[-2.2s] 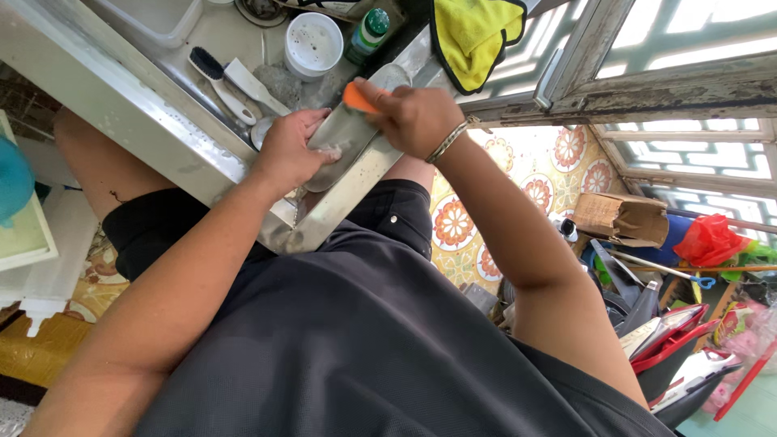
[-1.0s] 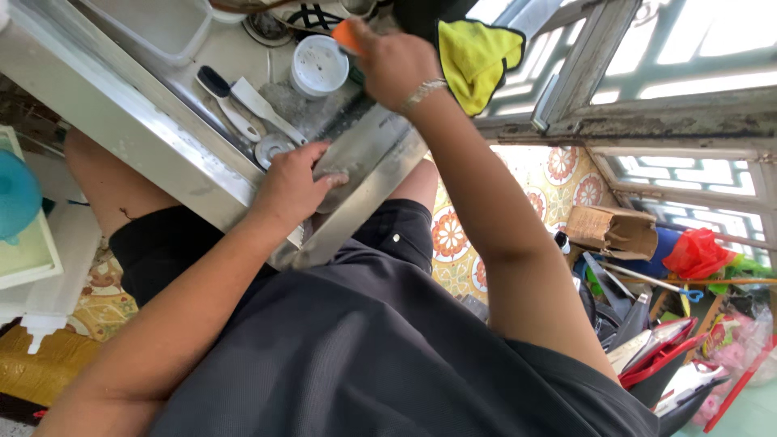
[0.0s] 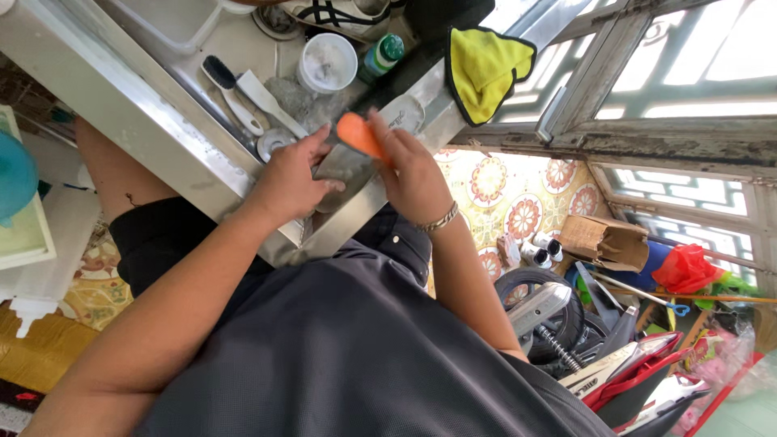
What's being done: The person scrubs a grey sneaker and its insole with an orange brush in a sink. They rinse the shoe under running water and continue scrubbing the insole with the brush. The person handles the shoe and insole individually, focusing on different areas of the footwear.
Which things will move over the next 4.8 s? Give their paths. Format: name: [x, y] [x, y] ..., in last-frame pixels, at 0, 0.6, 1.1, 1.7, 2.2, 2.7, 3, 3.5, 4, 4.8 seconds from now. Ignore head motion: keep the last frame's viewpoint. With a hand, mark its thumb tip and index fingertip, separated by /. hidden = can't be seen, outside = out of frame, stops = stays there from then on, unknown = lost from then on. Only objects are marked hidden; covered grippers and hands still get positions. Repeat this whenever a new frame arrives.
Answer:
orange scrub brush: [363, 137] [357, 164] [371, 151] [355, 174] [383, 135] [356, 166] [351, 180] [402, 134] [358, 188] [396, 181]
grey insole: [364, 152] [373, 157] [366, 155] [371, 152] [368, 156] [370, 147] [373, 148] [369, 155] [374, 143] [332, 148]
left hand: [342, 187]/[326, 125] [345, 194]/[331, 129] [344, 193]/[328, 138] [339, 186]/[323, 131] [345, 192]/[317, 124] [338, 192]/[308, 120] [338, 191]/[320, 119] [339, 193]/[337, 146] [331, 208]/[344, 154] [339, 178]/[330, 146]
right hand: [380, 160]/[374, 109] [356, 174]/[358, 146] [364, 168]/[374, 150] [356, 183]/[350, 157] [378, 150]/[385, 130] [354, 177]/[356, 155] [353, 183]/[353, 160] [393, 147]/[403, 127] [358, 198]/[356, 171] [371, 199]/[379, 176]

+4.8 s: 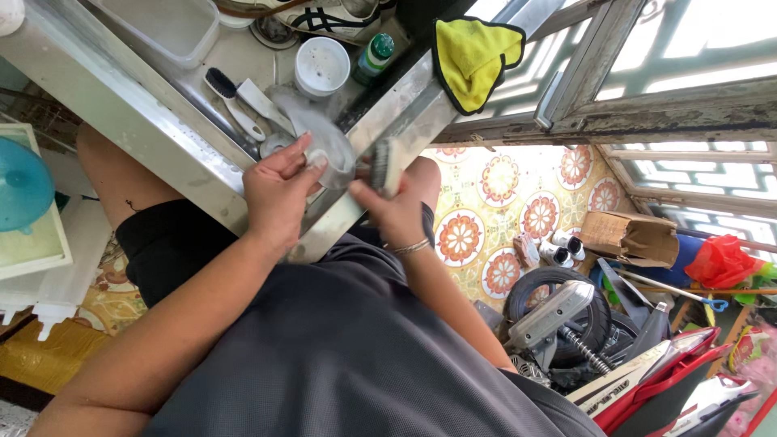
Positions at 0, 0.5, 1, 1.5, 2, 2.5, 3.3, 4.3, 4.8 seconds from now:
orange scrub brush: [382, 168] [407, 131] [419, 105] [357, 134] [373, 102] [379, 102] [339, 133] [390, 99] [391, 105]
grey insole: [316, 137] [346, 153] [346, 145] [351, 136] stops
left hand: [323, 166]/[314, 136] [335, 189]/[302, 103] [350, 189]/[328, 132] [351, 175]/[355, 145] [347, 174]/[355, 145] [351, 177]/[357, 148] [349, 174]/[348, 159] [350, 177]/[358, 149] [348, 174]/[357, 146]
right hand: [357, 186]/[365, 164] [377, 163]/[369, 132] [404, 122]/[434, 87] [373, 154]/[363, 114] [377, 127]/[374, 89] [375, 129]/[375, 92] [353, 153]/[345, 115] [388, 123]/[390, 87] [385, 128]/[385, 91]

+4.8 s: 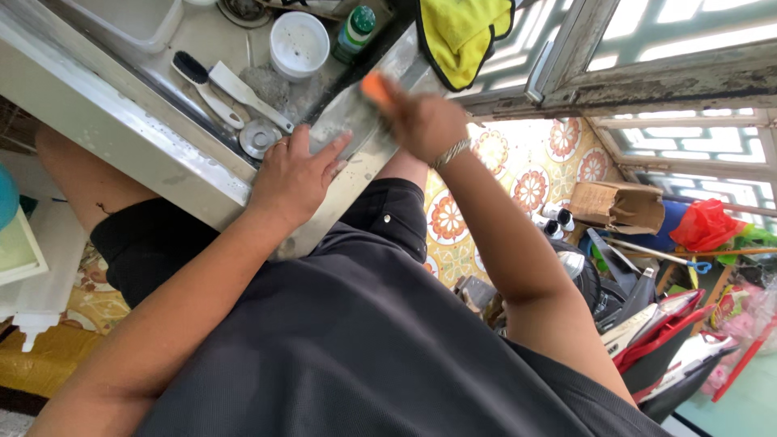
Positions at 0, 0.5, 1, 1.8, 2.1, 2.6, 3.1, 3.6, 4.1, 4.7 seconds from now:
orange scrub brush: [380, 91] [358, 116] [344, 133] [357, 110] [353, 114] [375, 92] [342, 127] [345, 119] [385, 66] hidden
grey insole: [341, 124] [336, 127] [342, 120] [336, 128] [335, 126] [340, 127] [340, 124] [339, 126] [345, 127] [324, 131]
left hand: [341, 167]/[348, 137] [340, 167]/[345, 139] [336, 162]/[328, 144] [337, 164]/[327, 148] [335, 163]/[328, 148] [337, 167]/[328, 152] [336, 166]/[325, 153] [336, 165]/[329, 152] [340, 169]/[331, 156] [331, 157]/[326, 143]
right hand: [376, 116]/[373, 77] [362, 133]/[357, 95] [366, 136]/[352, 103] [366, 129]/[358, 90] [362, 134]/[354, 93] [368, 122]/[363, 86] [354, 148]/[343, 107] [361, 133]/[352, 91] [397, 89]/[389, 48] [298, 64]/[297, 54]

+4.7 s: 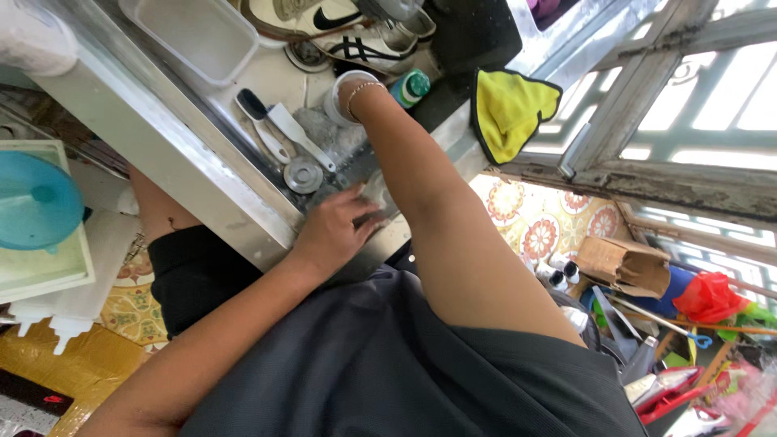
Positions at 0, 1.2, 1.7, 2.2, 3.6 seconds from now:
orange scrub brush: hidden [403, 173] [433, 155] [377, 184] [436, 154]
grey insole: [376, 194] [389, 189] [398, 187] [387, 184] [395, 188]
left hand: [380, 220]/[376, 205] [393, 218]/[399, 199] [391, 221]/[401, 201] [396, 219]/[393, 205] [392, 221]/[401, 200]
right hand: [349, 110]/[348, 98] [401, 178]/[408, 154] [415, 166]/[419, 142] [390, 189]/[389, 161] [421, 165]/[427, 141]

